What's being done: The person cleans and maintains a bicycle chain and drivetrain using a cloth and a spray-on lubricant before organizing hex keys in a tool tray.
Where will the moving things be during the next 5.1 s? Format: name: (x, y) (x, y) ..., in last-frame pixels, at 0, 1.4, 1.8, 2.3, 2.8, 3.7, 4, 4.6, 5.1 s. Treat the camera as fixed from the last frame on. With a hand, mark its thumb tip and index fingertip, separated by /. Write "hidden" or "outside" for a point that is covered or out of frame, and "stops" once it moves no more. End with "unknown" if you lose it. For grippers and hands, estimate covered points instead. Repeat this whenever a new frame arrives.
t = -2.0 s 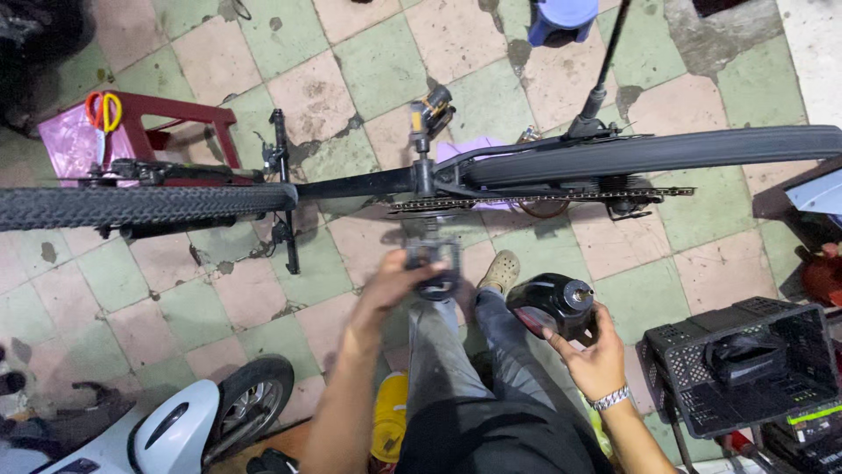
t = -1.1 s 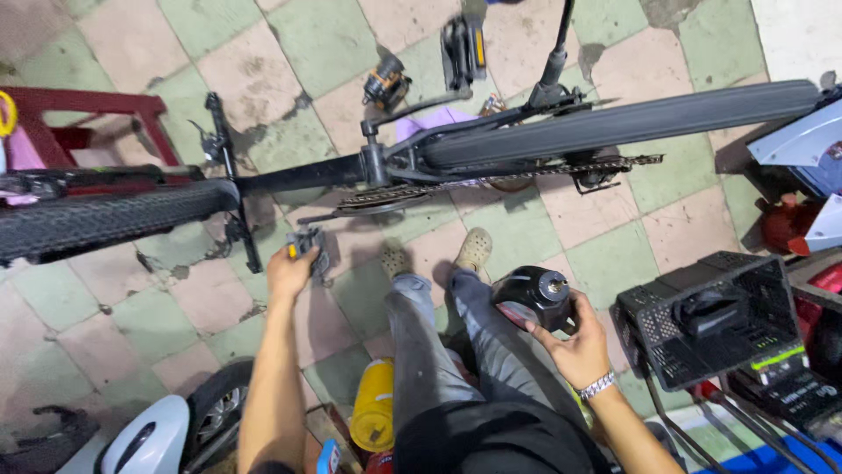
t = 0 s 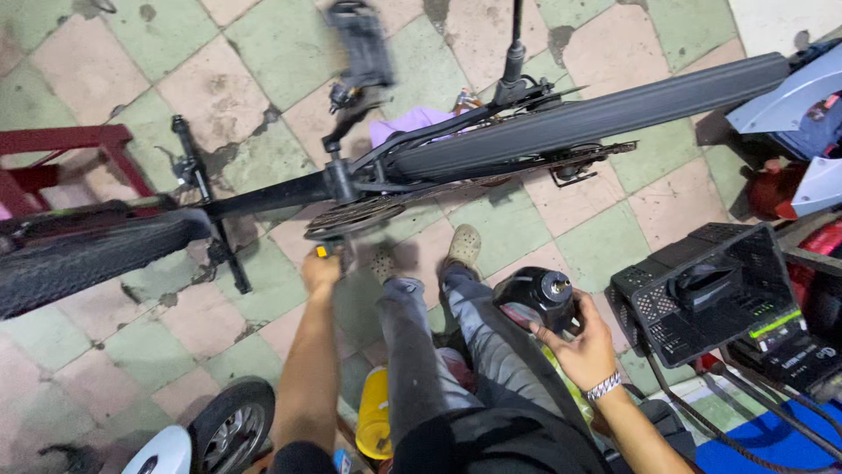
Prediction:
black Dragon bicycle: (342, 182) (341, 193) (341, 193) (350, 199) (345, 179) (343, 191) (338, 179) (345, 183) (342, 189)
black oil bottle: (537, 300) (510, 327) (472, 364) (465, 359) (474, 315) (400, 385) (386, 334) (368, 363) (383, 387)
left hand: (341, 248)/(327, 250) (377, 370)/(370, 356) (342, 342)/(337, 330) (347, 139)/(319, 127) (247, 101)/(218, 97) (402, 97)/(396, 96) (374, 73)/(366, 71) (224, 118)/(218, 128) (399, 96)/(391, 102)
right hand: (532, 326)/(563, 290) (502, 360)/(539, 322) (463, 395)/(502, 362) (455, 392)/(497, 360) (468, 348)/(503, 312) (370, 407)/(418, 400) (362, 359)/(410, 345) (342, 385)/(391, 375) (351, 404)/(403, 401)

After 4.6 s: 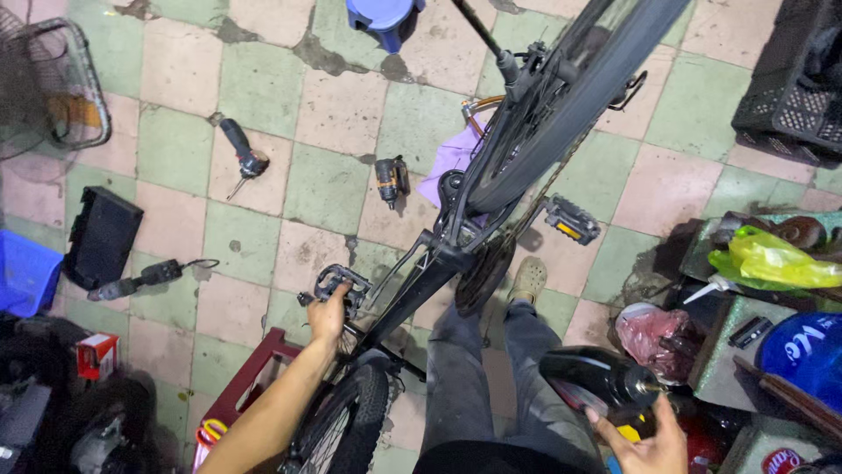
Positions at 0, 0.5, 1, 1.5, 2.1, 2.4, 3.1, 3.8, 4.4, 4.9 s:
black Dragon bicycle: (447, 254) (447, 259) (452, 256) (451, 249) (489, 268) (489, 268) (488, 227) (441, 276) (459, 234) (459, 234)
black oil bottle: (599, 383) (630, 395) (607, 372) (693, 413) outside outside outside outside outside hidden
left hand: (345, 283)/(345, 293) (433, 162)/(430, 170) (343, 282)/(348, 277) (396, 245)/(388, 240) (776, 265)/(753, 260) (801, 172)/(761, 154) outside outside outside outside
right hand: (595, 417)/(627, 380) (615, 428)/(658, 395) (596, 401)/(639, 375) (667, 433)/(726, 401) outside outside outside outside outside outside

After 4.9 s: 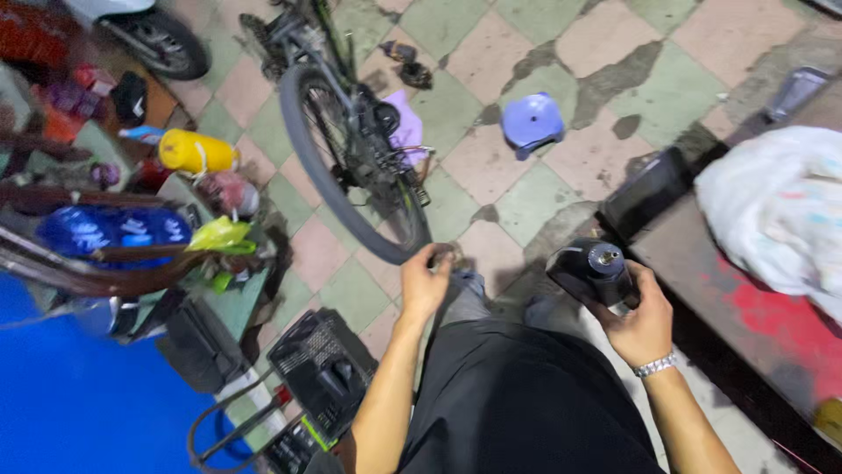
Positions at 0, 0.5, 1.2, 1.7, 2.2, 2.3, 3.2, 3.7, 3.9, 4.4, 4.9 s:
black oil bottle: (592, 274) (749, 283) (759, 273) (745, 271) hidden hidden hidden hidden hidden hidden hidden
left hand: (447, 258)/(445, 251) (573, 287)/(568, 276) (541, 283)/(537, 272) (466, 210)/(461, 221) (431, 179)/(426, 182) (434, 160)/(431, 163) outside outside outside outside outside
right hand: (586, 299)/(622, 266) (703, 292)/(759, 285) (724, 299)/(788, 292) (601, 247)/(595, 268) (515, 152)/(520, 159) (513, 124)/(519, 130) outside outside outside outside outside

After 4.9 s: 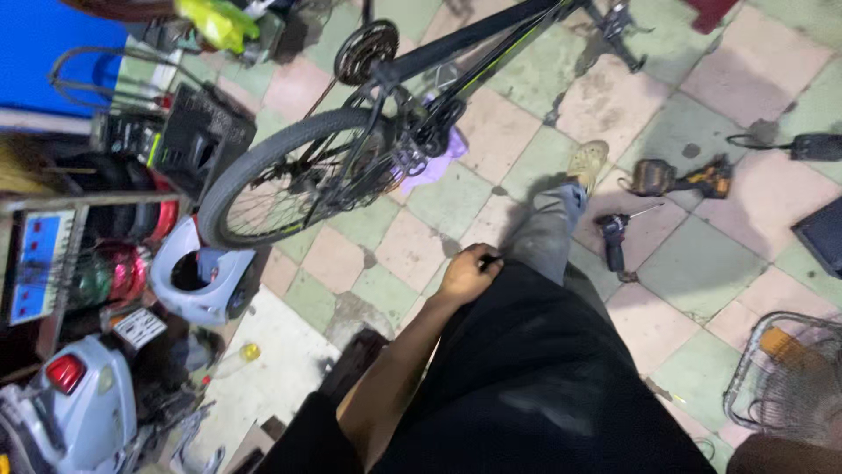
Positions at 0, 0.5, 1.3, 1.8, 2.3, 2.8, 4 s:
black Dragon bicycle: (392, 82) (392, 82) (392, 82) (455, 114) (496, 142) (491, 133) (349, 94)
left hand: (500, 263)/(495, 254) (463, 245)/(454, 233) (235, 54)/(233, 54) (392, 106)/(388, 113) (447, 135)/(441, 147) (436, 124)/(440, 125) (287, 135)/(286, 136)
right hand: (669, 262)/(657, 253) (642, 165)/(633, 162) outside outside outside outside outside

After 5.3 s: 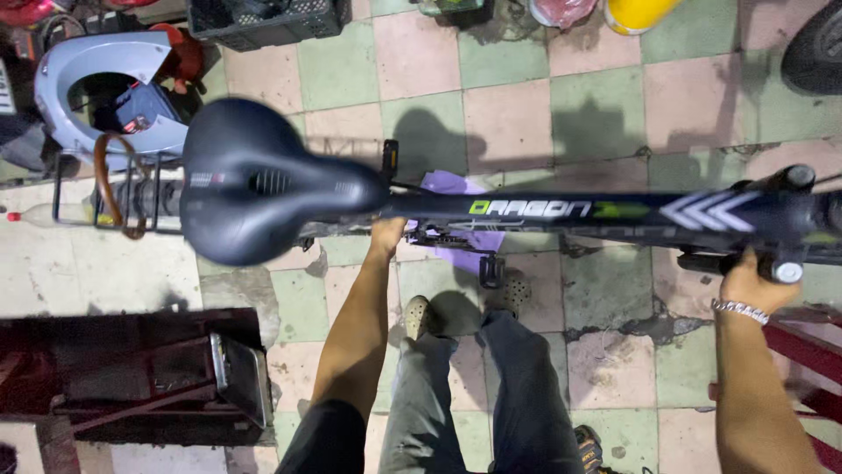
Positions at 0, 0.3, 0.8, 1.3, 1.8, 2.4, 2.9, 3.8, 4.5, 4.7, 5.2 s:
black Dragon bicycle: (460, 211) (463, 182) (455, 164) (444, 157) (416, 195) stops
left hand: (409, 217)/(406, 221) (412, 196)/(408, 193) (390, 274)/(390, 270) (434, 328)/(433, 322) (437, 419)/(486, 419) outside outside outside outside outside outside
right hand: (748, 245)/(780, 242) (749, 210)/(769, 198) (737, 207)/(779, 185) (731, 232)/(757, 218) (459, 466)/(465, 432) outside outside outside outside outside outside

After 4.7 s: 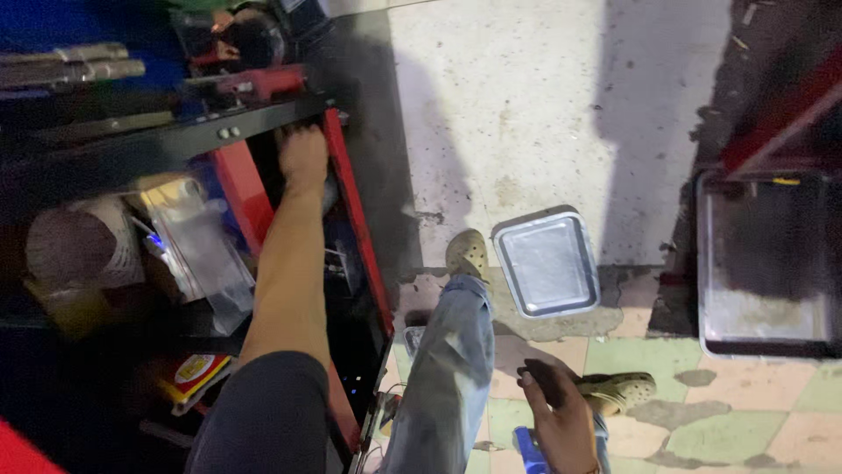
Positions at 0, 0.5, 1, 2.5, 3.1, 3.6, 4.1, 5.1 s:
orange and black oil can with red spout: hidden (434, 274) hidden outside outside outside outside outside
left hand: (321, 135)/(319, 136) (488, 296)/(503, 253) outside outside outside outside outside outside
right hand: (527, 380)/(530, 365) outside/(573, 436) outside outside outside outside outside outside

